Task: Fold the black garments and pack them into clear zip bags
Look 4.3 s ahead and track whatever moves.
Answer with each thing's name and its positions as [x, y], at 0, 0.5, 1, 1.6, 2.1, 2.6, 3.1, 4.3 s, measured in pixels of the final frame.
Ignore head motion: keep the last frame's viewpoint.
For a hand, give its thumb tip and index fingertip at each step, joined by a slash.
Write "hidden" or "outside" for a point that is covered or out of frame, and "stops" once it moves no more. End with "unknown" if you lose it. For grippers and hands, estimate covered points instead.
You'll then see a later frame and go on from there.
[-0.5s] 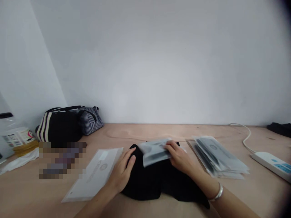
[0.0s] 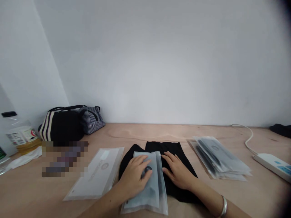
right hand: [165, 169]/[161, 157] [165, 161]/[164, 159] [158, 153]/[158, 157] [161, 174]/[163, 178] [161, 176]/[163, 181] [168, 197]/[167, 202] [167, 181]/[167, 184] [151, 169]/[151, 165]

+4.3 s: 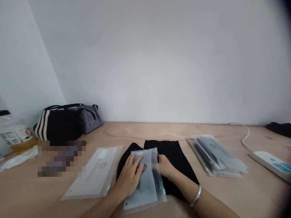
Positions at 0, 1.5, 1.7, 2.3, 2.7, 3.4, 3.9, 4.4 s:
frosted clear zip bag with logo: [145, 178] [93, 174] stops
black fabric balaclava: [154, 171] hidden [173, 164] [172, 163] [164, 166] [160, 169] [155, 169] [156, 170]
left hand: [141, 165]/[142, 157] [93, 159]/[93, 152] [130, 167]/[130, 157] unknown

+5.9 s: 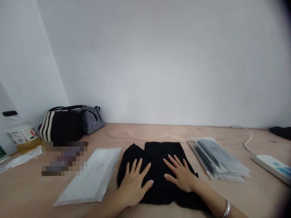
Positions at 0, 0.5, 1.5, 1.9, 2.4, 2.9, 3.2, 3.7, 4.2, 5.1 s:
frosted clear zip bag with logo: [221, 156] [200, 162] [142, 180] stops
left hand: [152, 182]/[150, 164] [145, 171]/[139, 158] [132, 157]/[133, 152] [159, 185]/[159, 161] [157, 181]/[154, 159] unknown

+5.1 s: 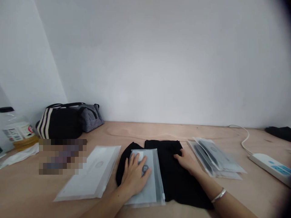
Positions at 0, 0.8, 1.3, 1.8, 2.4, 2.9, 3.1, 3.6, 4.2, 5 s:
frosted clear zip bag with logo: [145, 177] [140, 176] [97, 170] [91, 169] stops
black fabric balaclava: [174, 166] [173, 166] [174, 165] [175, 164] [171, 163] [163, 167] [163, 167] [158, 167] stops
left hand: [150, 169]/[146, 157] [132, 158]/[134, 153] [109, 155]/[110, 151] [120, 173]/[126, 161] [145, 178]/[143, 160] [145, 178]/[141, 160] [154, 175]/[155, 158] [149, 155]/[140, 147] [147, 150]/[140, 142] [135, 139]/[138, 138]
right hand: [175, 154]/[175, 152] [171, 161]/[166, 150] [181, 158]/[175, 147] [182, 158]/[177, 146] [173, 149]/[165, 144] [169, 153]/[168, 146] [169, 154]/[169, 146] [169, 154]/[169, 146] [170, 152]/[169, 145] [187, 146]/[181, 142]

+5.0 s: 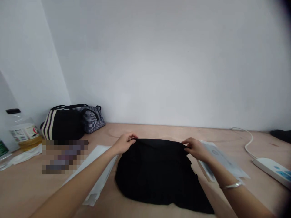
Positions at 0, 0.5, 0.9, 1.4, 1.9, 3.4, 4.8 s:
frosted clear zip bag with logo: [223, 158] [223, 158] [223, 158] [223, 158] [221, 158] [144, 185] [144, 186]
left hand: [135, 141]/[138, 140] [145, 166]/[147, 156] unknown
right hand: [187, 149]/[182, 145] [169, 173]/[167, 161] [164, 181]/[162, 162] [168, 176]/[165, 161] [209, 151]/[207, 150] [164, 171]/[163, 159] [159, 185]/[160, 191]

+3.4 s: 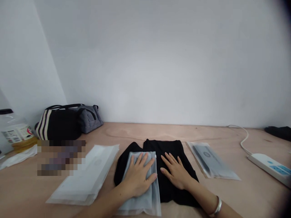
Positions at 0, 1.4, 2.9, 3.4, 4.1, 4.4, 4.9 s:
frosted clear zip bag with logo: [141, 183] [141, 184] [142, 182] [141, 182] [91, 170] [87, 172] [87, 172]
left hand: [157, 175]/[156, 158] [153, 170]/[153, 158] [147, 178]/[145, 161] [141, 173]/[142, 163] [92, 156]/[93, 149] [128, 164]/[129, 156] [149, 184]/[148, 165]
right hand: [162, 169]/[161, 157] [157, 183]/[158, 188] [173, 152]/[173, 149] [163, 152]/[164, 143] unknown

